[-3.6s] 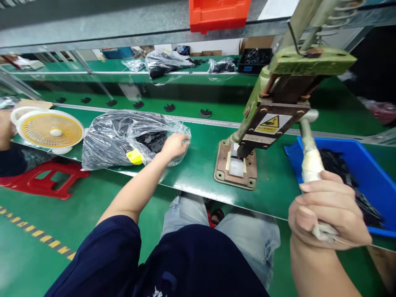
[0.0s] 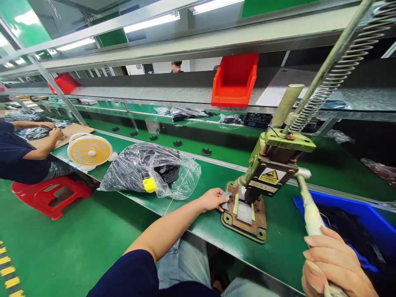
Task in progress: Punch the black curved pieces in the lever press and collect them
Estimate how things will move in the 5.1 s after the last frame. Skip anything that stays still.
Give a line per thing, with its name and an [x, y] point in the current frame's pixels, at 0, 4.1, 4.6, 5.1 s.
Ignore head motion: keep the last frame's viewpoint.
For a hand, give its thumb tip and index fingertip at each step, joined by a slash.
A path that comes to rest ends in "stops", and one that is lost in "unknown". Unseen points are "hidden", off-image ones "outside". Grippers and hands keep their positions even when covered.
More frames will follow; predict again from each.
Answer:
black curved piece: [225, 200] [223, 209] stops
left hand: [233, 199]/[225, 199] [225, 215]/[222, 214] [225, 212]/[221, 212] [225, 212]/[219, 212]

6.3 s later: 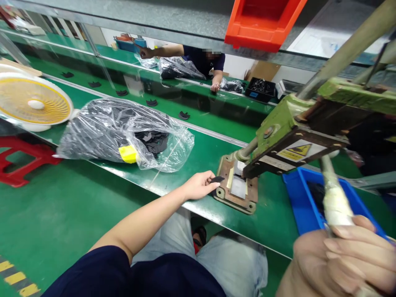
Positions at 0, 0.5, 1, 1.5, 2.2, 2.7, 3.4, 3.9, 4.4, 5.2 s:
tape-wrapped press lever: [336, 203] [331, 203] [330, 203] [331, 202] [330, 202] [330, 202] [331, 201] [330, 201] stops
right hand: [333, 259]/[338, 258] [325, 261]/[338, 264] [324, 260]/[340, 265] [329, 260]/[334, 260] [327, 261]/[340, 264] [325, 260]/[340, 265] [328, 259]/[337, 263] [325, 259]/[338, 263] [326, 257]/[335, 262] unknown

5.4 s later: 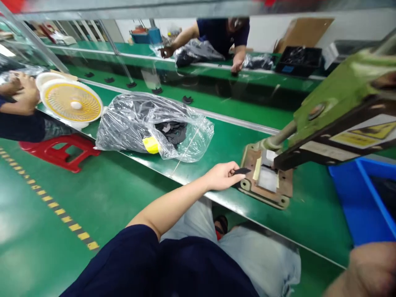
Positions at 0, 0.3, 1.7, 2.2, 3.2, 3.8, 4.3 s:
black curved piece: [241, 172] [241, 175] [258, 162] [268, 162] [276, 173] stops
left hand: [246, 177]/[238, 176] [246, 178]/[238, 178] [265, 164]/[250, 166] [275, 171]/[265, 168] [225, 152]/[221, 152] [183, 127]/[182, 125] [215, 128]/[205, 131]

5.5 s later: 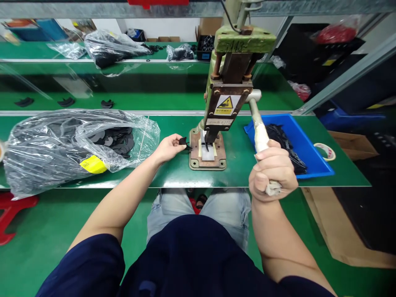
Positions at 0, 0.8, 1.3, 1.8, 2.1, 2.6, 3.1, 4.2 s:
tape-wrapped press lever: [261, 138] [262, 138] [261, 137] [334, 70] [291, 82] stops
black curved piece: [207, 145] [207, 145] [207, 145] [205, 145] [201, 158] [212, 170] hidden hidden
black curved piece: [184, 144] [199, 138] [198, 141] [197, 146] [194, 156] [202, 166] [203, 157] [253, 171]
left hand: [188, 147]/[183, 142] [206, 142]/[196, 143] [206, 143]/[197, 143] [203, 142]/[196, 145] [200, 154]/[190, 157] [211, 167]/[198, 167] [209, 164]/[198, 166] [207, 169]/[200, 171]
right hand: [256, 173]/[259, 177] [256, 173]/[259, 177] [258, 174]/[259, 177] [347, 115]/outside [220, 158]/[221, 148] [207, 169]/[206, 167] [207, 166]/[205, 162] [263, 179]/[256, 174]

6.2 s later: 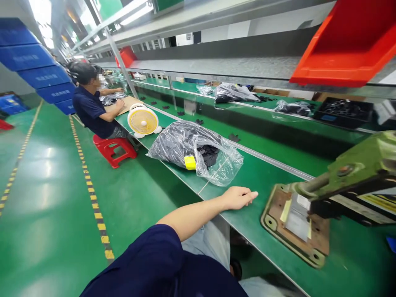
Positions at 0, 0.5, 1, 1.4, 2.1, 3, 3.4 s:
black curved piece: hidden hidden [266, 232] [273, 246] [296, 215] hidden hidden
left hand: [256, 194]/[250, 203] [257, 197]/[254, 196] [265, 238]/[269, 234] [268, 248]/[274, 245] [287, 210]/[291, 212] [248, 177]/[247, 175] [212, 168]/[211, 158]

